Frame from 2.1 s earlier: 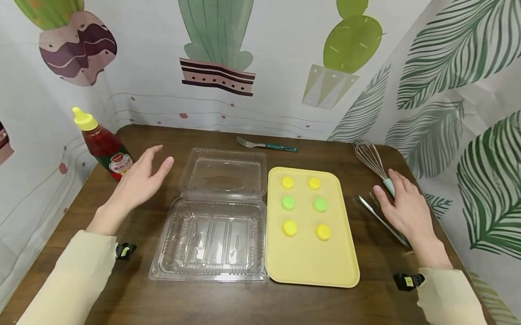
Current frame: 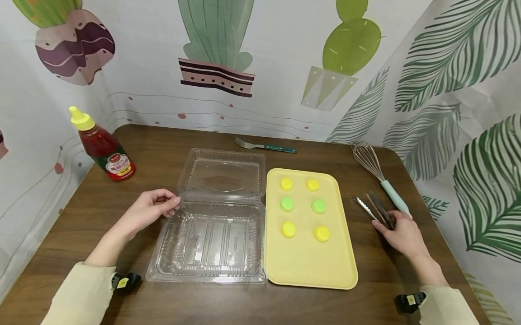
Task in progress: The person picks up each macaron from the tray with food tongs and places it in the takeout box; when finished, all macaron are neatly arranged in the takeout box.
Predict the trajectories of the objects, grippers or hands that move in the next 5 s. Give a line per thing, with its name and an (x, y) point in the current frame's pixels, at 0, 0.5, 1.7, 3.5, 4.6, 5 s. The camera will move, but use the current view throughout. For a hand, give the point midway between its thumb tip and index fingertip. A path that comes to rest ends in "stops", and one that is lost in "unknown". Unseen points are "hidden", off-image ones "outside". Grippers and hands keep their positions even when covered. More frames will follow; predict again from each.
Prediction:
metal food tongs: (381, 217) (378, 214) (366, 192) (333, 190) (327, 183) (315, 178)
yellow macaron: (313, 185) (313, 185) (313, 185) (313, 185) (306, 178) (293, 173)
right hand: (383, 220) (383, 218) (371, 196) (340, 197) (334, 191) (322, 184)

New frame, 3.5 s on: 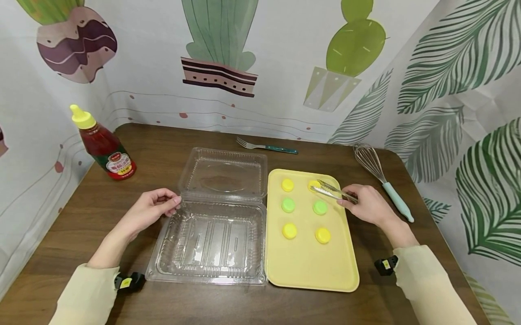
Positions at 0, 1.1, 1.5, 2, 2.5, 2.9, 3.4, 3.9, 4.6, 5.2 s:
metal food tongs: (336, 192) (330, 185) (318, 180) (296, 176) (273, 181) (256, 186) (234, 202) (223, 213) (218, 220) (219, 221)
yellow macaron: (314, 186) (308, 180) (295, 174) (272, 173) (248, 180) (229, 187) (209, 204) (198, 216) (195, 224) (195, 225)
right hand: (342, 199) (336, 192) (324, 186) (304, 182) (281, 187) (263, 191) (242, 203) (231, 214) (228, 223) (227, 223)

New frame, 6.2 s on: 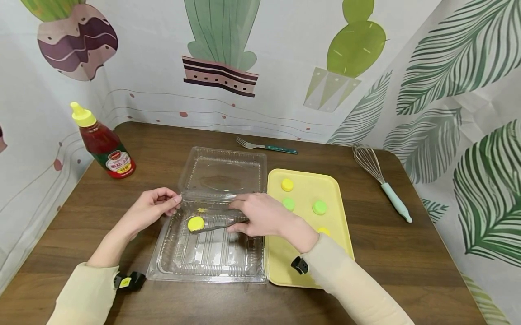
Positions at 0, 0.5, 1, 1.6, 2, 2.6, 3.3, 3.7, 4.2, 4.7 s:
metal food tongs: (221, 218) (237, 212) (268, 198) (299, 193) (321, 195) (338, 207) (345, 214) stops
right hand: (229, 220) (246, 212) (273, 205) (306, 200) (326, 202) (342, 213) (348, 222) stops

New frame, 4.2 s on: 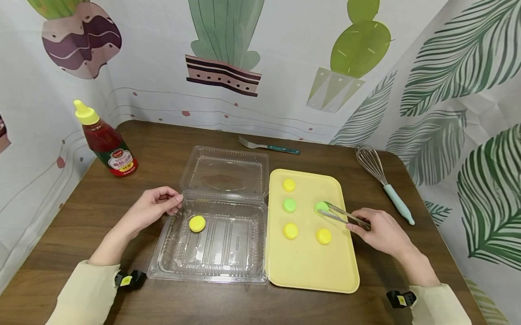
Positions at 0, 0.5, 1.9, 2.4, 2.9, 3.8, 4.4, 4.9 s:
metal food tongs: (347, 216) (347, 216) (332, 200) (316, 196) (297, 197) (262, 208) (242, 220) (228, 232)
green macaron: (322, 209) (321, 208) (305, 194) (290, 193) (270, 195) (236, 209) (218, 222) (206, 237)
right hand: (349, 226) (350, 224) (337, 208) (323, 203) (304, 204) (270, 213) (251, 221) (240, 235)

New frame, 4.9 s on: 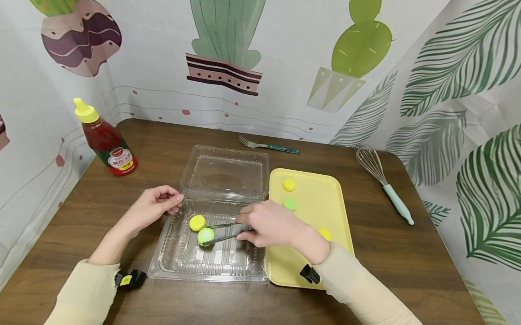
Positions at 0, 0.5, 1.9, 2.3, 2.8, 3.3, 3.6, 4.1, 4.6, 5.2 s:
metal food tongs: (228, 231) (217, 240) (215, 243) (218, 241) (230, 232) (247, 222) (262, 215) (293, 207) (320, 212) (340, 227)
green macaron: (206, 237) (195, 248) (191, 251) stops
right hand: (240, 235) (230, 243) (225, 244) (228, 241) (241, 232) (257, 222) (270, 219) (296, 213) (324, 218) (345, 233)

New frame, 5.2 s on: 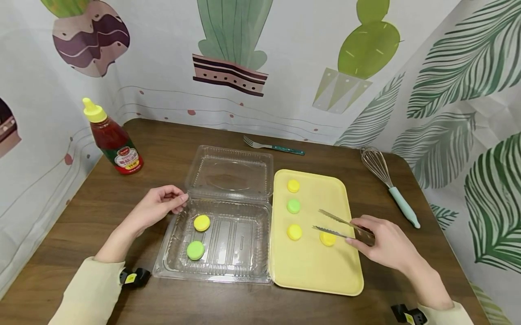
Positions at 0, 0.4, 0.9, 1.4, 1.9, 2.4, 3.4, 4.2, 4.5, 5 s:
metal food tongs: (344, 229) (353, 240) (356, 246) (357, 246) (357, 246) (353, 240) (327, 217) (290, 211) (278, 212) (261, 214)
yellow macaron: (328, 238) (328, 238) (328, 238) (329, 237) (328, 237) (325, 231) (299, 212) (262, 212) (251, 213) (237, 217)
right hand: (350, 235) (356, 247) (357, 253) (359, 253) (358, 253) (357, 247) (333, 223) (296, 216) (284, 216) (267, 215)

